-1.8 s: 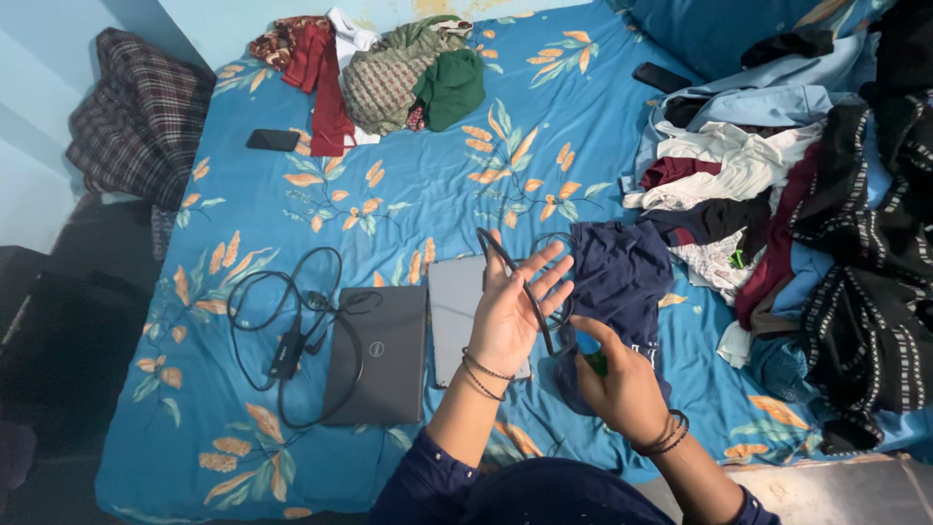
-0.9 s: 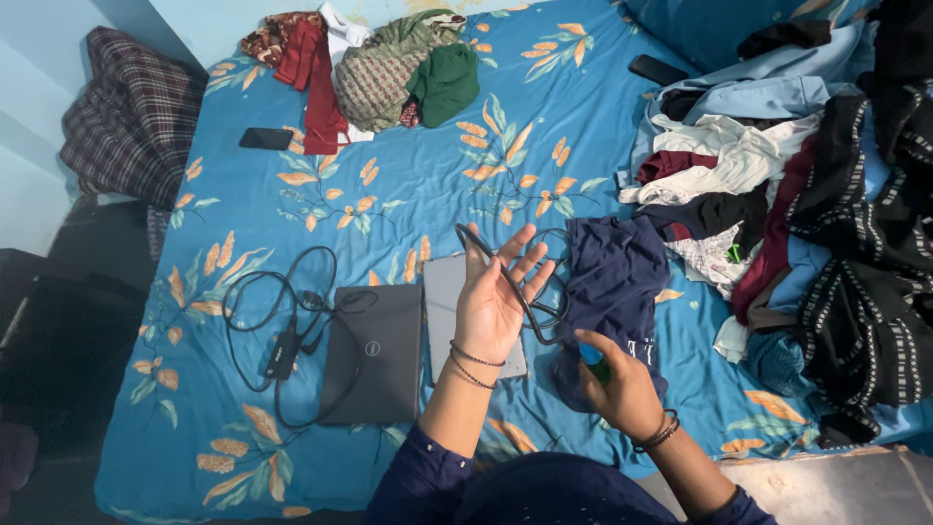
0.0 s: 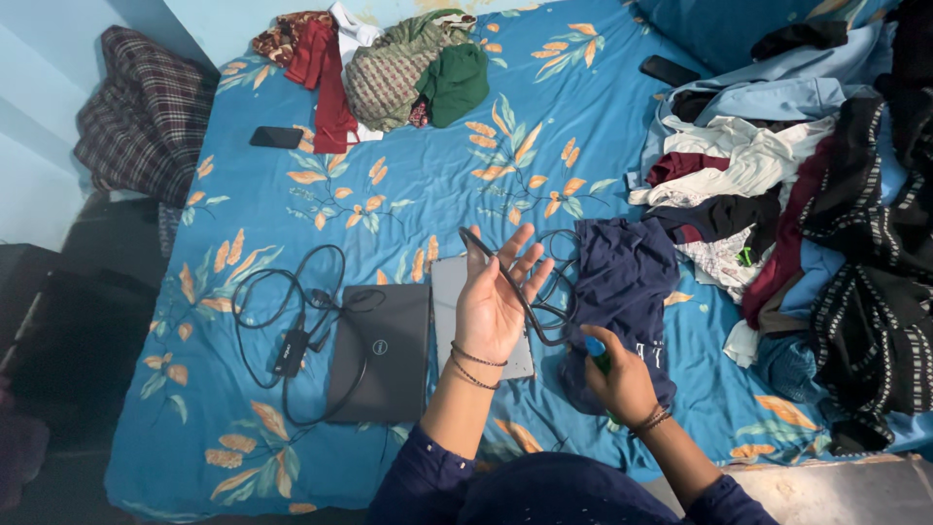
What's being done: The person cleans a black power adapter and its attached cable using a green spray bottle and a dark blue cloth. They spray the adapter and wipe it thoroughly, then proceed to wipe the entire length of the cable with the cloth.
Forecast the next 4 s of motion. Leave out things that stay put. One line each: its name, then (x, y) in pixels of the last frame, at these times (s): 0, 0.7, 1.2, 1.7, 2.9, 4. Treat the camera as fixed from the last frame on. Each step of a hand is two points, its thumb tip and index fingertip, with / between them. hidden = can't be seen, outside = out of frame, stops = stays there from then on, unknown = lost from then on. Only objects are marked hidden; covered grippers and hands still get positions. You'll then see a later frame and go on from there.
black power adapter with cable: (522, 299) (501, 318) (537, 289) (539, 298) (602, 253) (566, 260)
green spray bottle: (601, 359) (594, 370) (588, 378) (590, 345) (652, 355) (606, 372)
left hand: (493, 256)/(480, 224) (458, 219)/(477, 207) (547, 304)/(574, 262) (520, 286)/(529, 237) (576, 219)/(595, 176) (591, 278)/(626, 275)
right hand: (588, 361)/(588, 327) (578, 350)/(576, 332) (571, 337)/(573, 306) (570, 342)/(578, 305) (632, 334)/(646, 305) (597, 324)/(606, 300)

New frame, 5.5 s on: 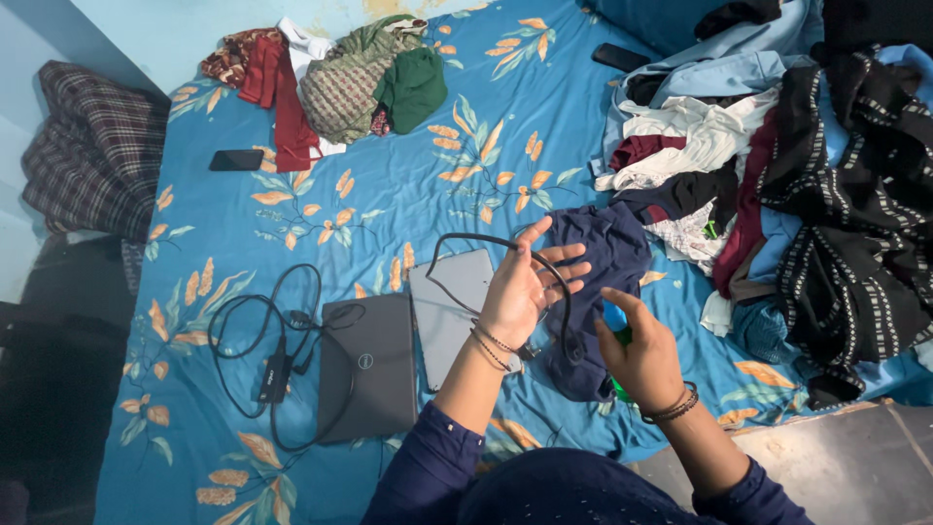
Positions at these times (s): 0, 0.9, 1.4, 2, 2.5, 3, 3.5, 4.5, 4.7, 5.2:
black power adapter with cable: (545, 264) (526, 261) (517, 281) (481, 296) (472, 328) (472, 324) (512, 325) (513, 342) (525, 339) (520, 329)
green spray bottle: (621, 343) (618, 379) (594, 342) (586, 331) (560, 330) (534, 336) (552, 402) (567, 355) (574, 347) (592, 350)
left hand: (517, 241)/(549, 220) (475, 224)/(504, 202) (469, 246)/(500, 223) (431, 263)/(461, 240) (405, 291)/(439, 264) (426, 328)/(443, 314) (507, 333)/(515, 331) (528, 340)/(517, 296) (530, 325)/(527, 292) (515, 310)/(511, 288)
right hand: (599, 325)/(609, 293) (597, 353)/(603, 328) (572, 308)/(578, 286) (569, 298)/(573, 280) (548, 295)/(559, 283) (517, 298)/(519, 296) (519, 391)/(506, 364) (532, 307)/(528, 305) (554, 284)/(542, 299) (607, 301)/(581, 306)

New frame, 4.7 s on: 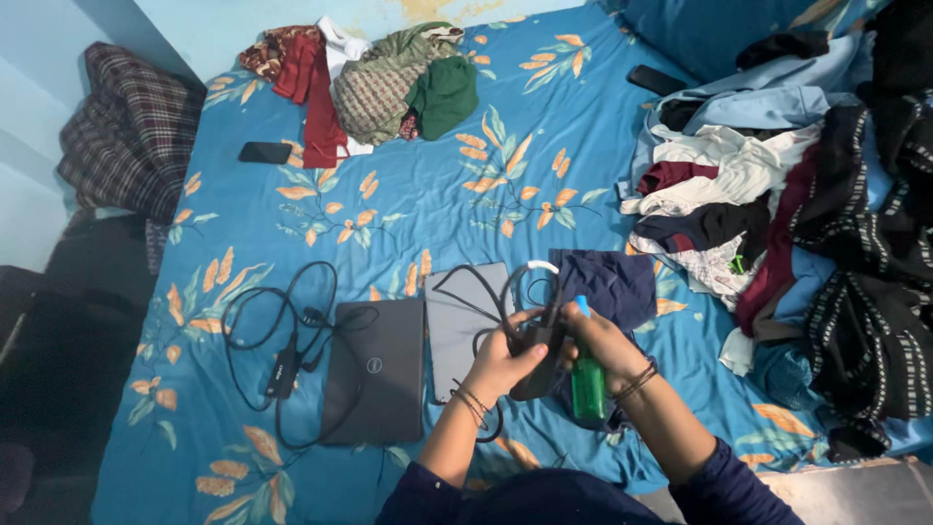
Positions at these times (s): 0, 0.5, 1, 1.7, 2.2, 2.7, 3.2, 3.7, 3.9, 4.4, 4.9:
black power adapter with cable: (538, 362) (534, 352) (539, 345) (553, 359) (557, 362) (557, 360) (559, 356) (560, 357) (560, 356) (558, 354) (541, 327)
green spray bottle: (588, 375) (606, 380) (593, 434) (607, 368) (600, 313) (614, 309) (616, 322) (623, 321) (620, 322) (620, 325) (614, 351)
left hand: (544, 349)/(544, 315) (530, 332)/(528, 308) (530, 325)/(525, 300) (548, 337)/(545, 308) (556, 344)/(555, 314) (556, 342)/(555, 311) (556, 337)/(554, 307) (557, 340)/(557, 308) (558, 339)/(560, 308) (554, 335)/(554, 305) (528, 310)/(522, 285)
right hand: (572, 308)/(558, 322) (626, 331)/(598, 333) (599, 364)/(573, 345) (603, 371)/(605, 275) (589, 316)/(595, 262) (606, 314)/(608, 265) (606, 329)/(609, 279) (612, 322)/(615, 274) (610, 326)/(610, 277) (611, 330)/(609, 282) (604, 353)/(603, 310)

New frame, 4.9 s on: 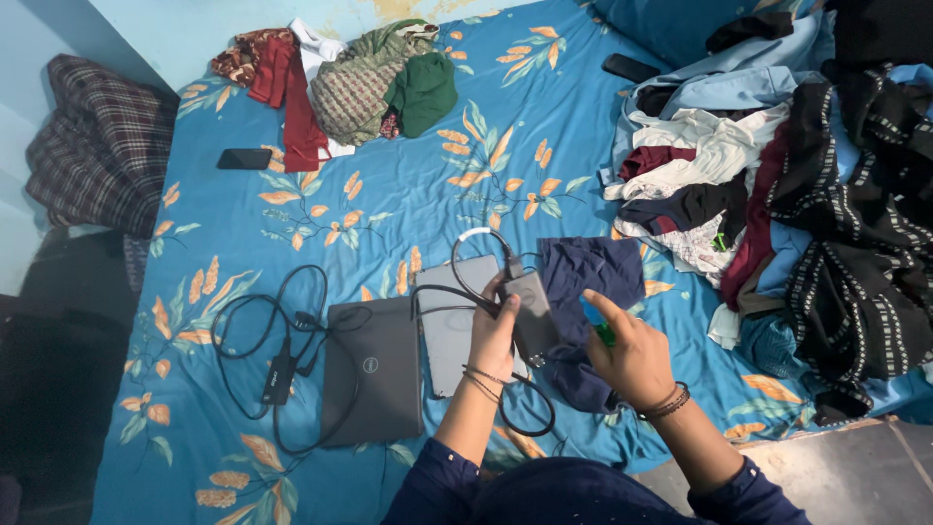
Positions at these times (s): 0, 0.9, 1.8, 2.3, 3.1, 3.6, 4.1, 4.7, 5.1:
black power adapter with cable: (531, 314) (504, 310) (525, 330) (520, 329) (537, 364) (548, 371) (547, 374) (552, 368) (551, 367)
green spray bottle: (604, 331) (632, 313) (676, 362) stops
dark blue cloth: (586, 296) (586, 296) (592, 316) (599, 302) (569, 303) (554, 301) (568, 324) (581, 318) (577, 316)
left hand: (518, 298)/(509, 274) (486, 293)/(485, 271) (487, 308)/(510, 286) (483, 306)/(514, 287) (539, 313)/(545, 292) (555, 318)/(570, 298) (537, 307)/(568, 314) (531, 309)/(570, 312) (536, 305)/(552, 302)
right hand: (594, 334)/(591, 292) (619, 317)/(620, 275) (604, 351)/(605, 324) (598, 313)/(592, 315) (546, 321)/(556, 283) (563, 300)/(564, 273) (577, 276)/(562, 271) (575, 282)/(569, 255) (568, 291)/(566, 282)

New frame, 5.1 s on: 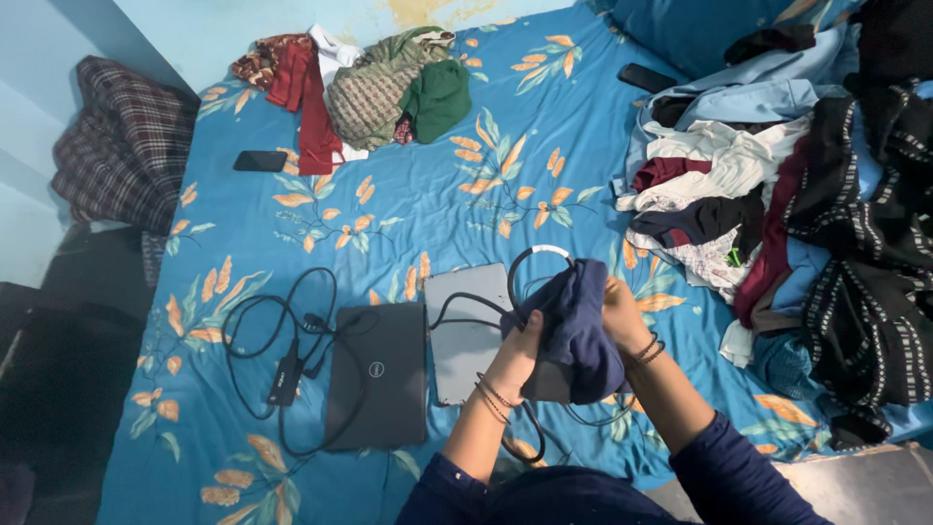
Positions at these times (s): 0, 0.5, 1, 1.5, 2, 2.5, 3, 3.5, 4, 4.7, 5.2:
black power adapter with cable: (550, 375) (550, 376) (538, 345) (537, 299) (555, 292) (548, 299) (501, 298) (434, 291) (511, 344) (495, 356) (424, 326)
dark blue cloth: (577, 325) (573, 323) (587, 317) (561, 330) (559, 342) (577, 340) (598, 302) (625, 299) stops
left hand: (536, 313)/(553, 311) (554, 322)/(572, 332) (517, 306)/(545, 298) (518, 298)/(548, 289) (525, 279)/(523, 260) (551, 303)/(555, 303) (478, 293)/(490, 280) (405, 280)/(431, 263) (505, 314)/(516, 306) (477, 318)/(513, 329) (396, 299)/(428, 282)
right hand: (570, 300)/(568, 291) (580, 283)/(570, 284) (575, 315)/(576, 282) (550, 320)/(558, 317) (554, 329)/(559, 295) (602, 285)/(591, 284) (620, 275)/(630, 268) (582, 361)/(581, 362) (593, 283)/(591, 281) (562, 307)/(542, 325) (538, 372)/(538, 360)

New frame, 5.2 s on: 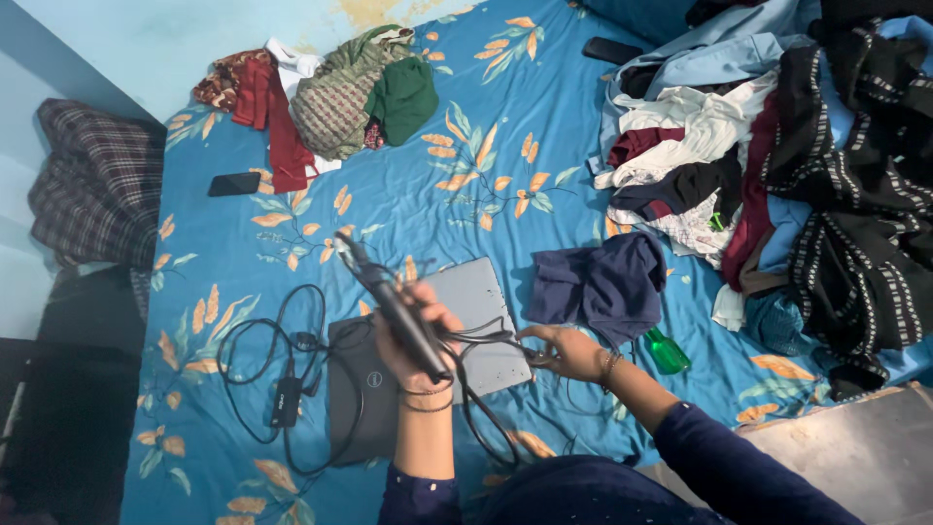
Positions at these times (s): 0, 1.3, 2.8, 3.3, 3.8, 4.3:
black power adapter with cable: (411, 331) (470, 352) (473, 352) (475, 364) (509, 373) (537, 365)
left hand: (374, 311)/(404, 290) (448, 319)/(479, 323) (460, 315)/(482, 332) (462, 325)/(481, 350) (498, 338)/(523, 363) (534, 334)/(540, 341)
right hand: (533, 362)/(532, 350) (534, 343)/(544, 338) (534, 354)/(519, 351) (557, 324)/(548, 308) (578, 279)/(529, 262) (554, 319)/(555, 260)

